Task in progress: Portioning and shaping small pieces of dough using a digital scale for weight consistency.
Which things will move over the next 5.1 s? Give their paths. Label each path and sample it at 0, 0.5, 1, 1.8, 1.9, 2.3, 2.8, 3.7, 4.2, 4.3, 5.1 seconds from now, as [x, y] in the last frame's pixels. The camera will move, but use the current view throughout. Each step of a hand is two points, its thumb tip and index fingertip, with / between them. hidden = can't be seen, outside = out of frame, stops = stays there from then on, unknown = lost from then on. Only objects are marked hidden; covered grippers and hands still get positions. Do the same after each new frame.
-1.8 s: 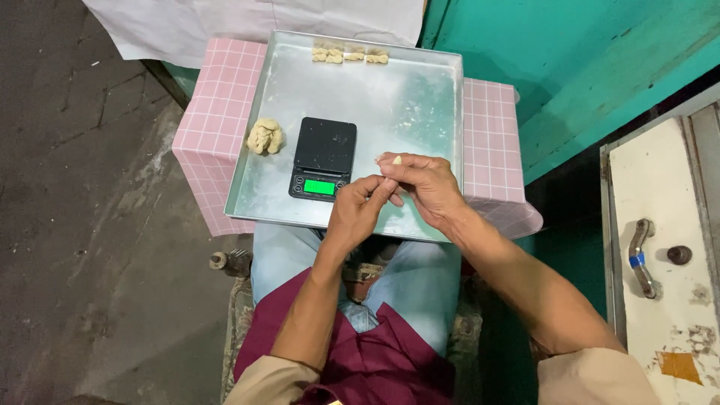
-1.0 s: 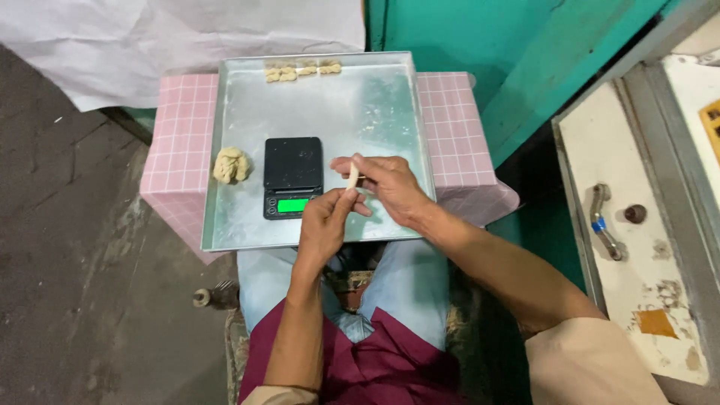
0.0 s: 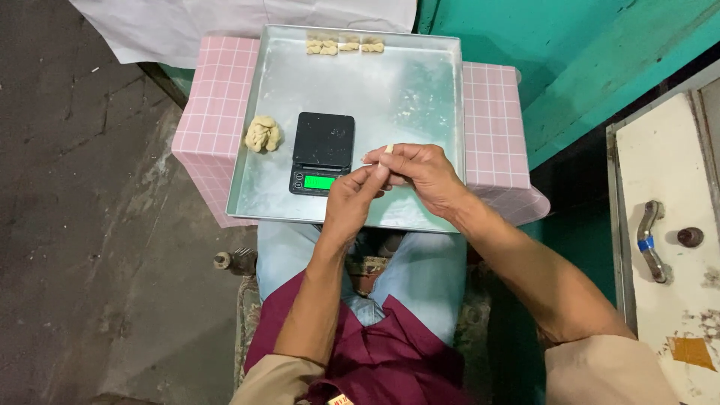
small dough strip: [385, 156] [384, 163] [389, 162] [383, 163] [389, 156] [388, 158] [388, 138] [389, 162] [383, 171] [381, 159] [372, 240]
left hand: [387, 170]/[392, 168] [388, 172]/[391, 170] [389, 171]/[401, 172] [388, 170]/[395, 172] [386, 173]/[389, 166] [386, 171]/[387, 173] [392, 175]/[390, 180] [394, 177]/[395, 179] [383, 174]/[381, 176] [380, 178]/[379, 187] [365, 253]/[368, 256]
right hand: [380, 155]/[372, 157] [383, 150]/[370, 153] [388, 146]/[380, 146] [385, 149]/[372, 145] [377, 161]/[368, 153] [376, 157]/[362, 151] [374, 157]/[369, 163] [371, 165]/[364, 159] [377, 165]/[382, 179] [368, 163]/[374, 179] [364, 241]/[364, 245]

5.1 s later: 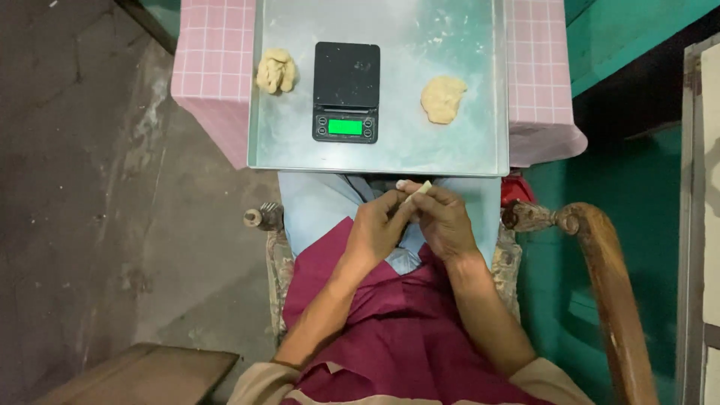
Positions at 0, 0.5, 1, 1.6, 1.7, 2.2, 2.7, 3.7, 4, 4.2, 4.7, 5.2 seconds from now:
small dough strip: [421, 190] [426, 188] [416, 192] [412, 197] [412, 198] [405, 200] [396, 200] [400, 208] [399, 209] [401, 209] stops
left hand: [414, 203]/[415, 207] [415, 199]/[423, 204] [410, 211]/[404, 193] [401, 213]/[398, 202] [401, 215]/[398, 204] [394, 210]/[393, 200] [395, 208]/[394, 197] [394, 208]/[392, 197] [394, 207]/[394, 197] [400, 216]/[400, 199] stops
right hand: [412, 191]/[412, 196] [427, 182]/[418, 181] [430, 181]/[419, 177] [419, 191]/[410, 178] [416, 192]/[409, 181] [405, 205]/[416, 188] [401, 204]/[399, 195] [399, 215]/[403, 199] [401, 214]/[404, 202] [404, 214]/[407, 202] [409, 214]/[410, 200] [412, 214]/[414, 199]

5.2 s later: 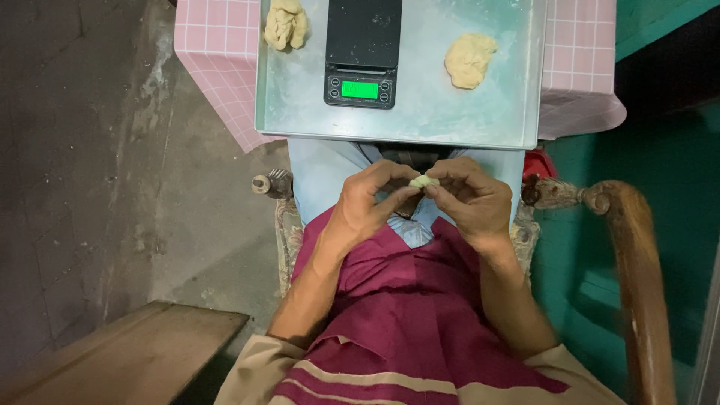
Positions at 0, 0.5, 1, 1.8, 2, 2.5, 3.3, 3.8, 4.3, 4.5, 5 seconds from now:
small dough strip: [423, 181] [423, 182] [421, 180] [414, 169] [404, 122] outside outside stops
left hand: [415, 189]/[416, 173] [417, 189]/[418, 170] [415, 184]/[416, 173] [417, 170]/[417, 163] [406, 122]/[406, 118] outside outside outside outside outside outside
right hand: [429, 185]/[432, 169] [430, 188]/[434, 167] [427, 187]/[430, 169] [420, 174]/[423, 158] [429, 163]/[431, 147] [392, 175]/[388, 169] [389, 168]/[391, 151] [389, 163]/[393, 145] [395, 180]/[391, 179] [430, 131]/[428, 135] [431, 61]/[452, 22]

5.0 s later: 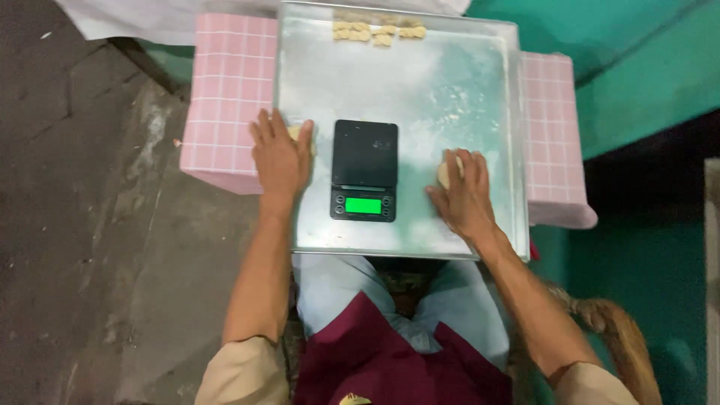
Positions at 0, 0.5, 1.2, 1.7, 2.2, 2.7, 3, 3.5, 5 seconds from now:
smooth dough lump: [453, 173] [455, 151] [472, 164] [465, 160] [466, 158] [463, 174] [464, 176] [455, 149] [474, 170]
left hand: [311, 123]/[273, 113] [309, 121]/[272, 111] [307, 118]/[279, 116] [307, 114]/[284, 117] [305, 119]/[283, 123] [295, 123]/[281, 126] [305, 121]/[284, 127] [301, 119]/[285, 121] [462, 181]/[471, 144]
right hand: [429, 186]/[447, 154] [435, 139]/[451, 150] [473, 142]/[478, 150] [462, 145]/[455, 146] [474, 135]/[475, 145] [451, 184]/[464, 165] [447, 171]/[460, 163] [438, 139]/[440, 141] [478, 183]/[480, 161]

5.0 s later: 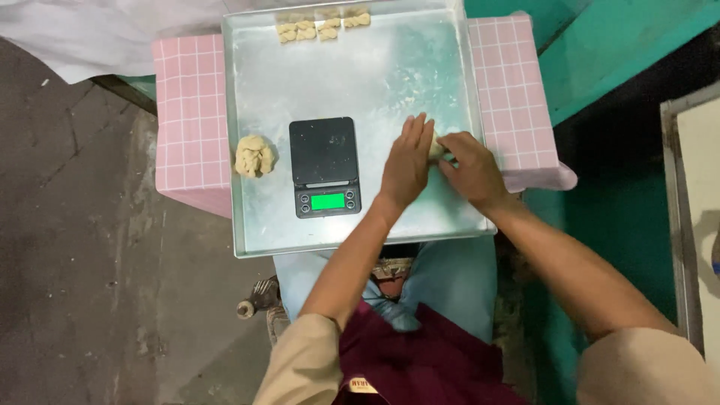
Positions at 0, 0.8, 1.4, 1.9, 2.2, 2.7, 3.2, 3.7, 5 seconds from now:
smooth dough lump: [435, 147] [433, 149] [421, 142] stops
small dough piece: hidden [444, 149] [424, 159] [364, 158] [322, 147] [320, 147] [402, 181] [399, 183] [395, 185]
left hand: [429, 160]/[429, 121] [431, 156]/[436, 124] [427, 169]/[421, 152] [366, 159]/[371, 155] [324, 151]/[333, 146] [329, 149]/[313, 148] [398, 182]/[398, 173] [396, 187]/[397, 182] [387, 186]/[392, 186]
right hand: [438, 160]/[436, 138] [439, 154]/[445, 153] [429, 157]/[429, 154] [411, 166]/[410, 167] [416, 169]/[412, 169] [414, 176]/[407, 175] [407, 186]/[402, 178] [404, 189]/[401, 178] [398, 195]/[395, 181]

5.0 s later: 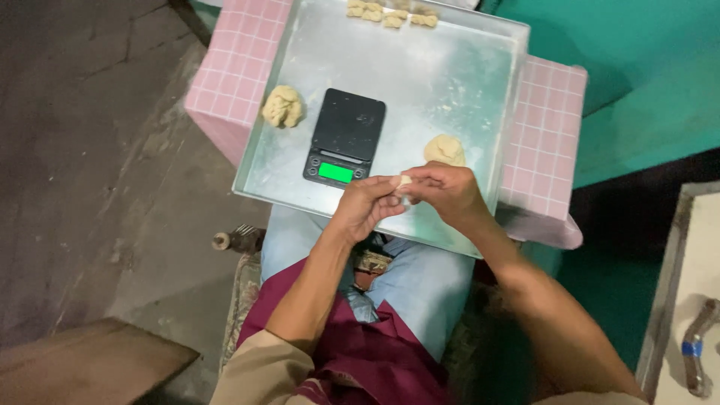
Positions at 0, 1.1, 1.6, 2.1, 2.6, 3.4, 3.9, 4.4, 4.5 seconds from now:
left hand: [396, 180]/[401, 183] [395, 179]/[406, 179] [391, 180]/[396, 177] [394, 175]/[395, 168] [394, 176]/[402, 181] [391, 181]/[399, 181] [406, 186]/[416, 190] stops

